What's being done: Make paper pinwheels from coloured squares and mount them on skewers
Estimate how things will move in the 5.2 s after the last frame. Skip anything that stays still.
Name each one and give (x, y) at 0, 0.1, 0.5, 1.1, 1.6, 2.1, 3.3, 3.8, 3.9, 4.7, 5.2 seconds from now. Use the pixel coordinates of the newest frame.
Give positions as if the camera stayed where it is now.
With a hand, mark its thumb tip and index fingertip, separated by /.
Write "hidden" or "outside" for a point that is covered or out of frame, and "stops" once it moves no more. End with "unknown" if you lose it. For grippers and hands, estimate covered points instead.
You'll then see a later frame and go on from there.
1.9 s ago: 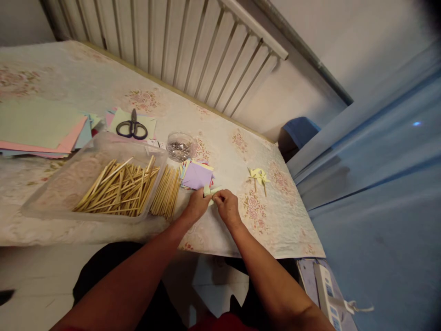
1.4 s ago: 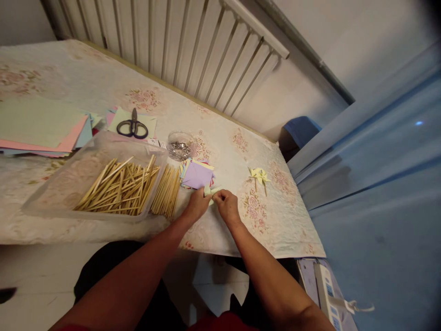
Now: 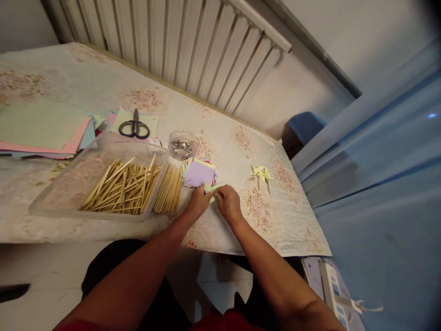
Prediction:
light green paper pinwheel: (212, 191) (212, 192) (212, 191) (211, 190) (211, 190) (211, 189) (214, 192) (216, 193) (216, 192) (220, 201) (251, 220)
left hand: (212, 193)/(213, 191) (211, 193)/(212, 192) (211, 192)/(213, 192) (210, 192)/(211, 191) (211, 191)/(211, 190) (212, 190)/(212, 189) (215, 193)/(214, 191) (219, 196)/(220, 190) (219, 196)/(222, 190) (222, 203)/(224, 200) (190, 225)/(191, 229)
right hand: (217, 193)/(216, 197) (217, 193)/(216, 197) (216, 192)/(215, 197) (216, 192)/(215, 195) (216, 191)/(214, 195) (215, 191)/(218, 191) (216, 195)/(220, 198) (218, 196)/(222, 199) (219, 195)/(222, 198) (223, 200)/(227, 203) (253, 219)/(257, 221)

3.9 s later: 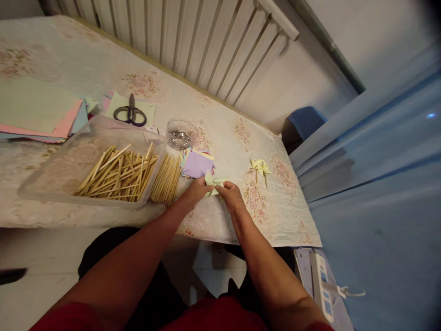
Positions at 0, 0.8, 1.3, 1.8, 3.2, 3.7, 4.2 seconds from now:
light green paper pinwheel: (214, 183) (217, 192) (247, 211) (247, 213) hidden (246, 211) (247, 210)
left hand: (216, 187)/(219, 181) (219, 194)/(221, 191) (187, 215)/(187, 218) (175, 208)/(170, 207) (193, 201)/(185, 197) (196, 208)/(197, 204) (232, 226)/(227, 208)
right hand: (217, 186)/(219, 190) (220, 191)/(224, 195) (250, 210)/(253, 213) (252, 211)/(255, 214) unknown

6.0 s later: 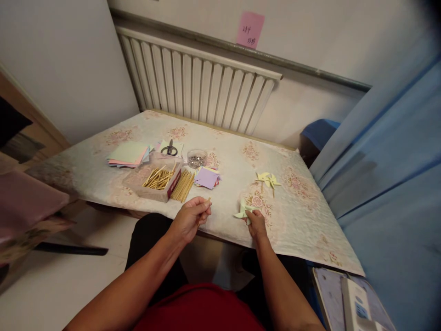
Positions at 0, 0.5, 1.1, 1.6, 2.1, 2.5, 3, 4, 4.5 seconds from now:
light green paper pinwheel: (244, 211) (243, 211) (239, 217) (213, 242) (214, 230) stops
wooden skewer: (203, 211) (204, 213) (202, 225) (213, 217) (216, 218) (218, 217) hidden hidden hidden
left hand: (212, 204)/(206, 208) (213, 206)/(208, 208) (214, 211)/(211, 209) (218, 219)/(213, 218) (218, 227)/(213, 223) (219, 226)/(215, 222) stops
right hand: (246, 210)/(250, 215) (247, 211)/(250, 214) (241, 213)/(246, 217) (218, 237)/(216, 242) (220, 228)/(217, 226) stops

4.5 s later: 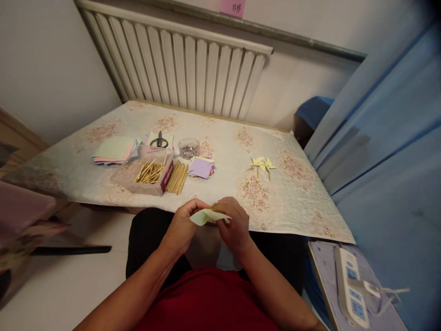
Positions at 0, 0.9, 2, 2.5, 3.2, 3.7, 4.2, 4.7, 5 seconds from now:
light green paper pinwheel: (209, 217) (208, 219) (208, 219) (207, 220) (210, 220) (211, 223) stops
left hand: (213, 214)/(211, 210) (212, 215)/(209, 213) (211, 215)/(208, 213) (210, 217)/(207, 216) (213, 218)/(210, 217) stops
right hand: (216, 214)/(211, 213) (215, 217)/(211, 215) (215, 216)/(210, 216) (213, 215)/(210, 217) (214, 216)/(213, 217) (216, 218)/(214, 220) (218, 223)/(212, 224) stops

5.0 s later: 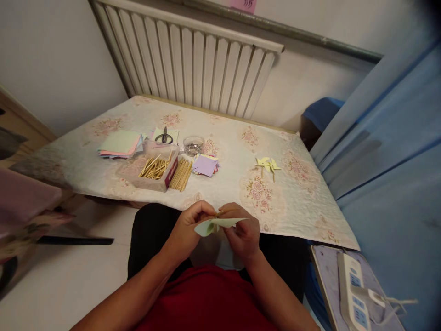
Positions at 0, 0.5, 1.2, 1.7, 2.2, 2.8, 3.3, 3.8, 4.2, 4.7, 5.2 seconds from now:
light green paper pinwheel: (216, 224) (217, 224) (216, 225) (217, 222) (214, 211) (213, 213) (217, 212) (220, 199) (220, 174) (228, 162) (223, 158)
wooden skewer: hidden hidden hidden hidden hidden hidden hidden (210, 215) (212, 192) (222, 178) (219, 173)
small metal thumbtack: hidden hidden hidden hidden hidden hidden hidden (220, 199) (220, 174) (228, 162) (223, 158)
left hand: (218, 219)/(214, 218) (217, 217)/(214, 218) (217, 217)/(215, 223) (217, 219)/(215, 223) (214, 212)/(212, 212) (214, 215)/(207, 217) (215, 219)/(212, 221) (210, 221)/(206, 224) (215, 195)/(212, 199) (223, 180)/(222, 184) (220, 178)/(219, 180)
right hand: (223, 222)/(218, 222) (222, 222)/(218, 223) (221, 223)/(219, 225) (219, 220)/(218, 218) (216, 211)/(218, 208) (214, 213)/(216, 211) (220, 208)/(220, 206) (231, 198)/(229, 196) (241, 201)/(237, 200) stops

